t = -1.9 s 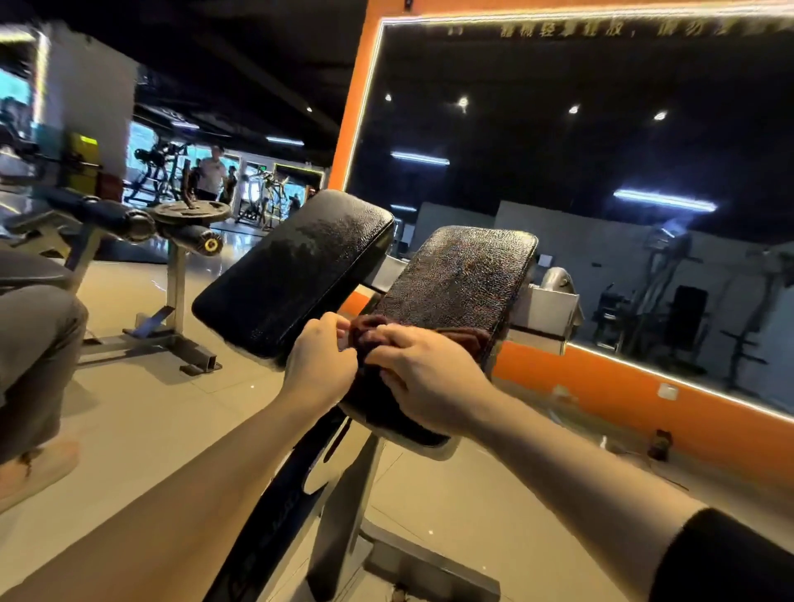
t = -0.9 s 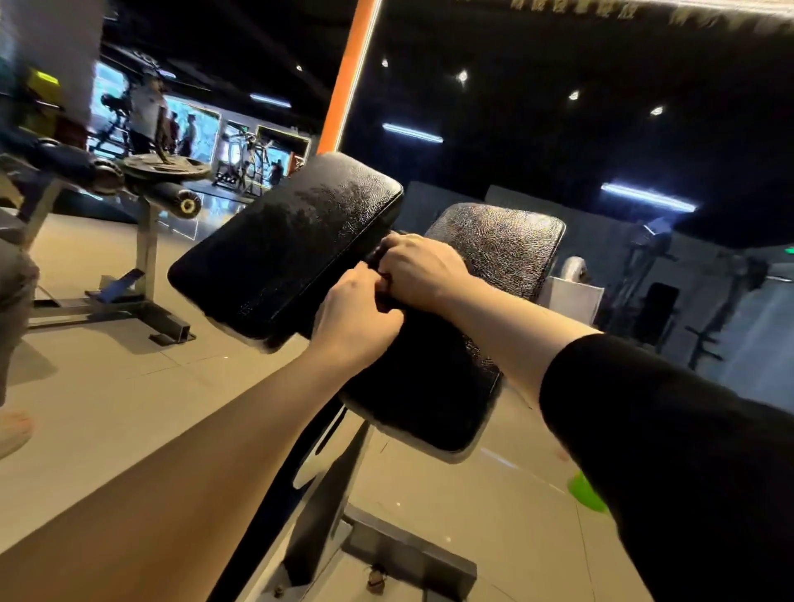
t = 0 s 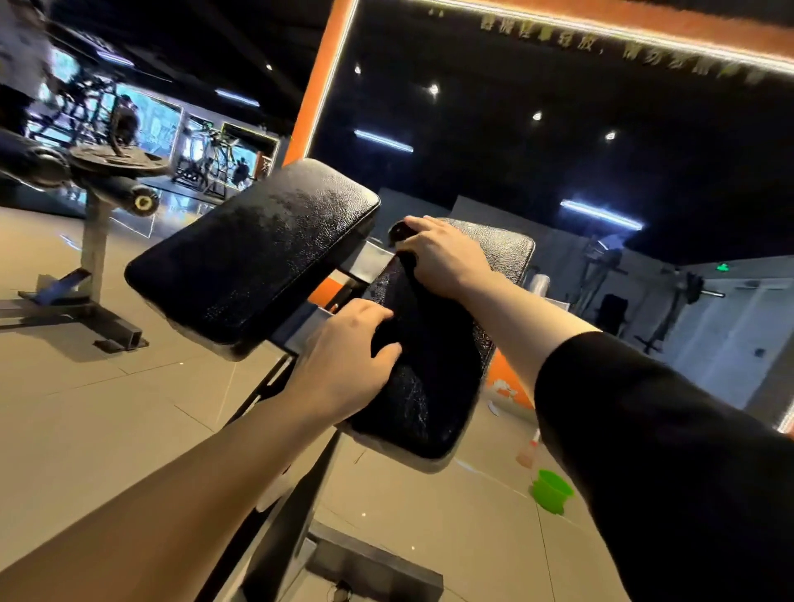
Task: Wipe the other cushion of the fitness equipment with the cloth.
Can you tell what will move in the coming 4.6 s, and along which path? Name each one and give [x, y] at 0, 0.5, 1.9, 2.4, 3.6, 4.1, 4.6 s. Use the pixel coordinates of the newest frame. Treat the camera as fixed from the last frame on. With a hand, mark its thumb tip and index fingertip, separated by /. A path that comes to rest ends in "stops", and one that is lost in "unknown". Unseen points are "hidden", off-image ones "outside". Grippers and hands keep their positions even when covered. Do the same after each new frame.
dark reddish-brown cloth: [403, 235] [478, 227] [366, 284] [306, 427] [351, 430] [302, 392] [358, 327]
left hand: [397, 336]/[391, 303] [400, 339]/[395, 302] [333, 439]/[323, 386] [244, 428]/[253, 363] [298, 382]/[314, 355] [275, 361]/[274, 346] [366, 341]/[354, 304]
right hand: [412, 252]/[394, 248] [478, 236]/[464, 230] [366, 311]/[346, 289] [339, 446]/[271, 456] [388, 463]/[334, 451] [283, 399]/[287, 344] [448, 381]/[463, 328]

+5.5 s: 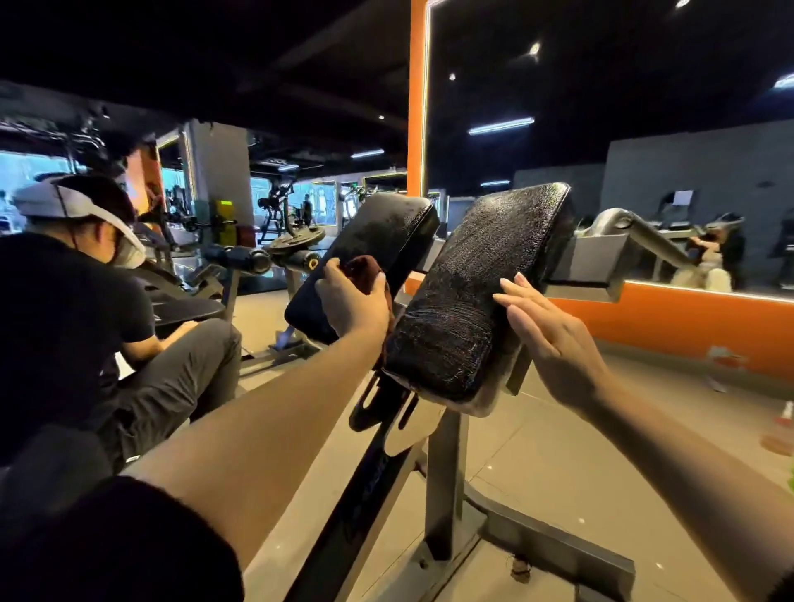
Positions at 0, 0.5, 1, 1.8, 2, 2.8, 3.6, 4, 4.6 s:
dark reddish-brown cloth: [362, 272] [420, 295] [504, 346] [488, 273] [454, 302] [365, 314] [417, 314] [383, 325] [379, 308]
left hand: [373, 271]/[342, 259] [428, 296]/[429, 279] [512, 351]/[510, 307] [432, 264]/[454, 288] [388, 335]/[389, 323] [340, 336]/[359, 342] [373, 327]/[393, 336] [359, 340]/[378, 348] [350, 339]/[358, 343]
right hand: [512, 309]/[491, 293] [505, 316]/[487, 294] [521, 299]/[501, 271] [493, 297]/[484, 238] [450, 337]/[435, 308] [378, 313]/[356, 296] [433, 312]/[416, 292] [394, 315]/[379, 306] [409, 304]/[381, 285]

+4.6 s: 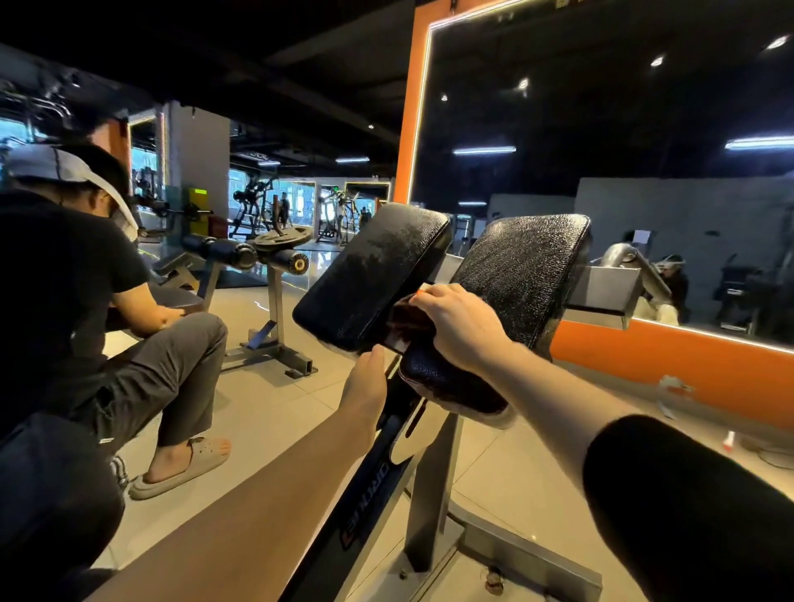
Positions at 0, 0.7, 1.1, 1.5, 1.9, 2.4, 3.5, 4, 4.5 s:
dark reddish-brown cloth: [407, 318] [412, 315] [437, 362] [435, 429] [590, 295] [607, 246] [596, 344] [543, 410] [512, 429]
left hand: [376, 346]/[377, 350] [379, 353]/[382, 357] [406, 352]/[396, 364] [401, 345]/[427, 382] [550, 270]/[581, 284] [574, 267]/[575, 251] [477, 374]/[483, 347] [508, 357]/[510, 338] [491, 378]/[495, 359]
right hand: [438, 317]/[410, 295] [427, 330]/[403, 313] [456, 340]/[431, 337] [463, 412]/[433, 397] [562, 318]/[579, 270] [585, 256]/[594, 236] [592, 356]/[603, 316] [531, 411]/[530, 373] [504, 444]/[498, 399]

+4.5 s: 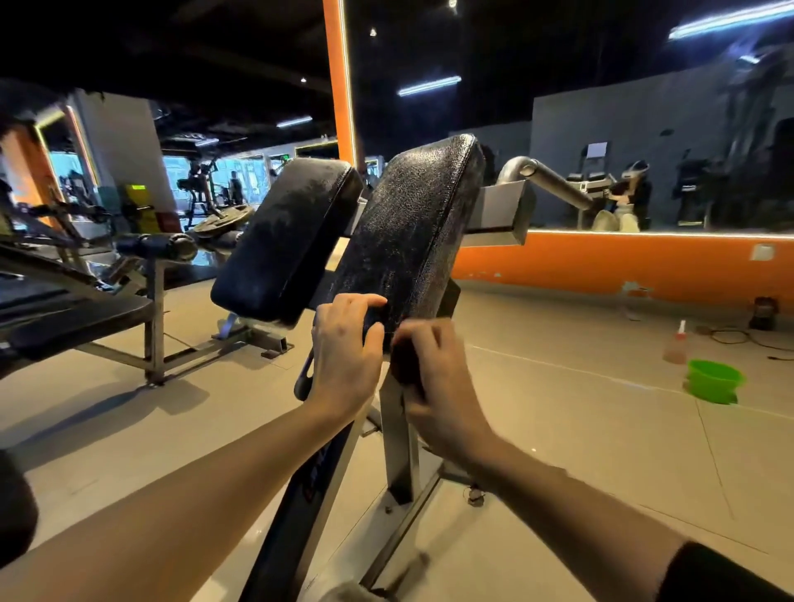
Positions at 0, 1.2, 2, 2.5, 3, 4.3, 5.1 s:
dark reddish-brown cloth: [407, 361] [474, 283] [489, 354] [498, 339] [506, 287] [478, 228] [420, 347]
left hand: [378, 318]/[387, 298] [415, 275]/[418, 221] [473, 265]/[487, 291] [477, 269]/[495, 272] [494, 286]/[484, 235] [431, 239]/[439, 209] [369, 327]/[374, 291]
right hand: [404, 377]/[388, 336] [502, 264]/[491, 255] [494, 295]/[507, 283] [502, 306]/[507, 265] [492, 234]/[488, 225] [467, 212]/[473, 194] [403, 342]/[405, 314]

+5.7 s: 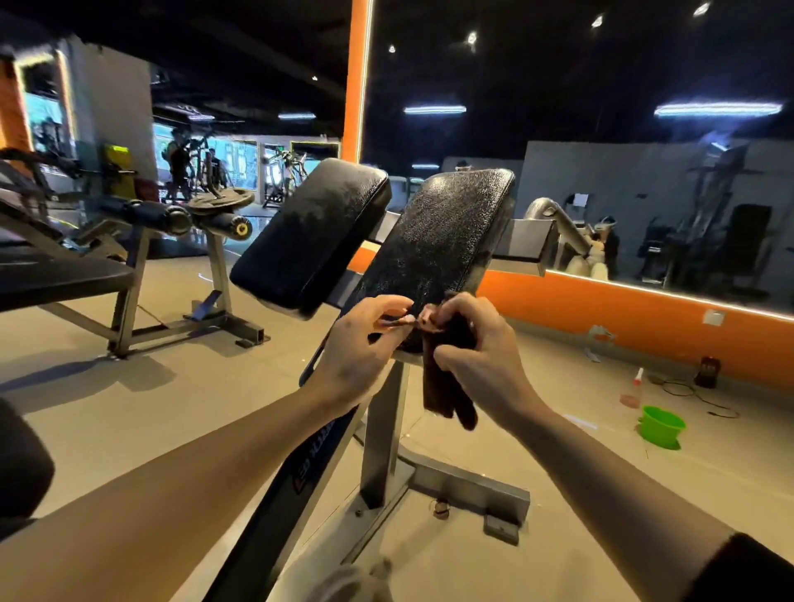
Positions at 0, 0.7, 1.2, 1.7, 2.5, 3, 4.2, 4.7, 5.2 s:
dark reddish-brown cloth: [447, 360] [432, 294] [425, 285] [369, 304] [395, 309] [438, 299] [447, 277] [383, 295] [345, 331]
left hand: [411, 323]/[413, 298] [419, 304]/[423, 279] [439, 296]/[424, 265] [393, 282]/[380, 284] [395, 322]/[397, 281] [439, 315]/[444, 281] [354, 316]/[346, 296] [332, 317]/[342, 320] [324, 310]/[341, 321]
right hand: [431, 353]/[435, 325] [459, 311]/[463, 292] [455, 313]/[462, 292] [452, 309]/[462, 290] [455, 313]/[460, 292] [460, 305]/[457, 295] [449, 291]/[451, 245] [402, 300]/[395, 274] [355, 339]/[351, 303]

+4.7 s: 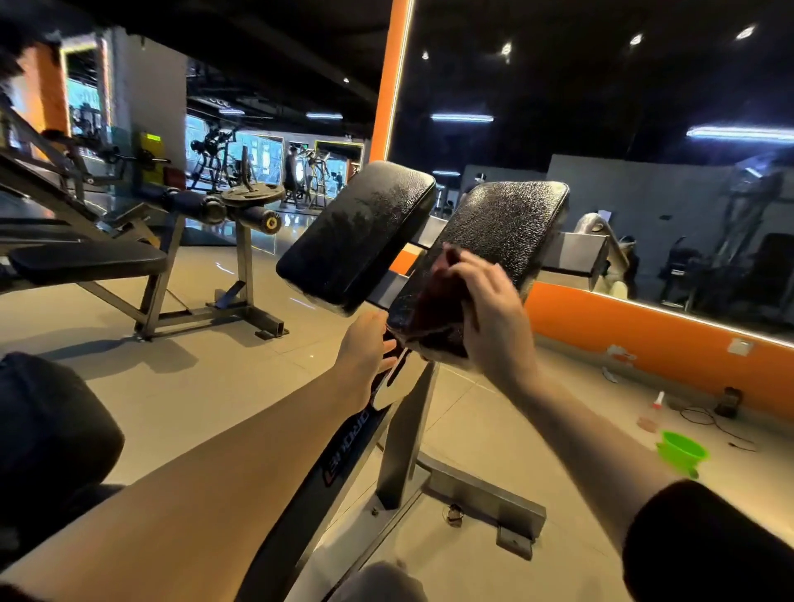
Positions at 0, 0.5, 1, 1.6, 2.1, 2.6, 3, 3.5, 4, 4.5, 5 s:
dark reddish-brown cloth: [440, 298] [399, 330] [395, 330] [379, 276] [419, 272] [423, 251] [483, 299] [429, 258] [499, 275] [496, 351] [490, 337]
left hand: [386, 316]/[393, 320] [379, 308]/[394, 320] [383, 294]/[399, 298] [397, 286]/[365, 264] [419, 265]/[409, 258] [432, 258]/[416, 236] [492, 309]/[484, 278] [435, 261]/[423, 245] [500, 286]/[497, 253] [491, 357]/[511, 322] [495, 335]/[497, 302]
right hand: [460, 304]/[454, 278] [408, 339]/[407, 303] [400, 329]/[399, 302] [507, 324]/[514, 308] [496, 317]/[509, 305] [494, 313]/[508, 304] [514, 311]/[508, 308] [516, 307]/[512, 306] [535, 313]/[519, 308] [553, 321]/[534, 321] [523, 317]/[512, 316]

